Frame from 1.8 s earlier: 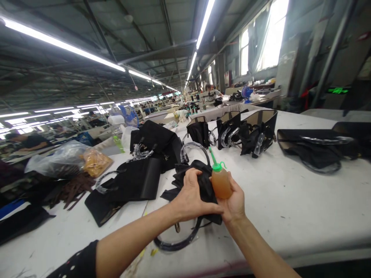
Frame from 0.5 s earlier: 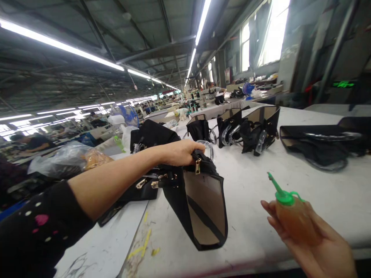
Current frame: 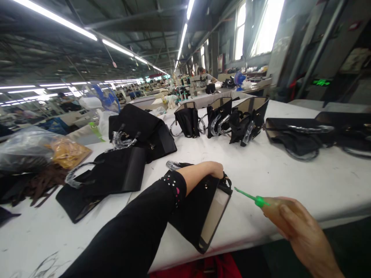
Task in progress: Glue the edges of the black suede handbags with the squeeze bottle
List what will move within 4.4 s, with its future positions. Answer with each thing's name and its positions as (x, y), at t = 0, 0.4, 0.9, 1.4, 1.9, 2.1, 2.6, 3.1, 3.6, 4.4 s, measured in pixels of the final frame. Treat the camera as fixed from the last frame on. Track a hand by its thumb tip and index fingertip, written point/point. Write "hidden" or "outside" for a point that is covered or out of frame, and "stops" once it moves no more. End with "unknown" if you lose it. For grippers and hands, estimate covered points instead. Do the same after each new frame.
glue squeeze bottle with green nozzle: (278, 211) (265, 207) (258, 214) (264, 209) (257, 227) (259, 221) (256, 234) (252, 257) (256, 247) (249, 257)
right hand: (279, 204)/(275, 201) (263, 205)/(264, 200) (255, 210)/(257, 205) (260, 211)/(263, 203) (255, 224)/(254, 216) (256, 225)/(256, 215) (254, 240)/(250, 225) (253, 258)/(247, 240) (252, 254)/(249, 237) (247, 252)/(244, 246)

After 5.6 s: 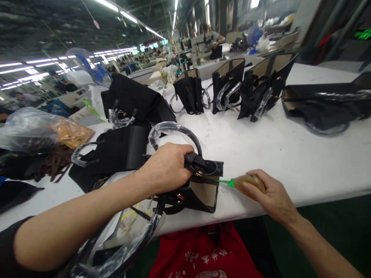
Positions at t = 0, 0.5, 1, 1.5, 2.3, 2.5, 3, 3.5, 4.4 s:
glue squeeze bottle with green nozzle: (248, 184) (249, 185) (251, 189) (253, 204) (252, 209) (252, 207) (253, 209) (255, 207) (256, 229)
black suede handbag: (188, 188) (188, 191) (187, 192) (187, 192) (186, 197) (185, 199) (184, 203) (181, 207) (177, 220)
left hand: (186, 170)/(189, 170) (185, 175)/(190, 174) (186, 174)/(190, 173) (184, 178)/(189, 177) (182, 182)/(189, 181) (182, 184)/(189, 183) (181, 188)/(189, 186) (177, 195)/(186, 193) (176, 212)/(191, 208)
right hand: (245, 183)/(246, 181) (243, 186)/(244, 182) (248, 190)/(248, 185) (249, 203)/(245, 194) (251, 210)/(240, 201) (253, 210)/(242, 203) (254, 218)/(244, 210) (252, 213)/(246, 201) (251, 236)/(249, 217)

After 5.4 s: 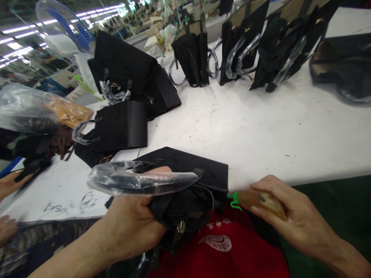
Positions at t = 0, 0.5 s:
left hand: (178, 197)/(182, 205) (177, 192)/(191, 192)

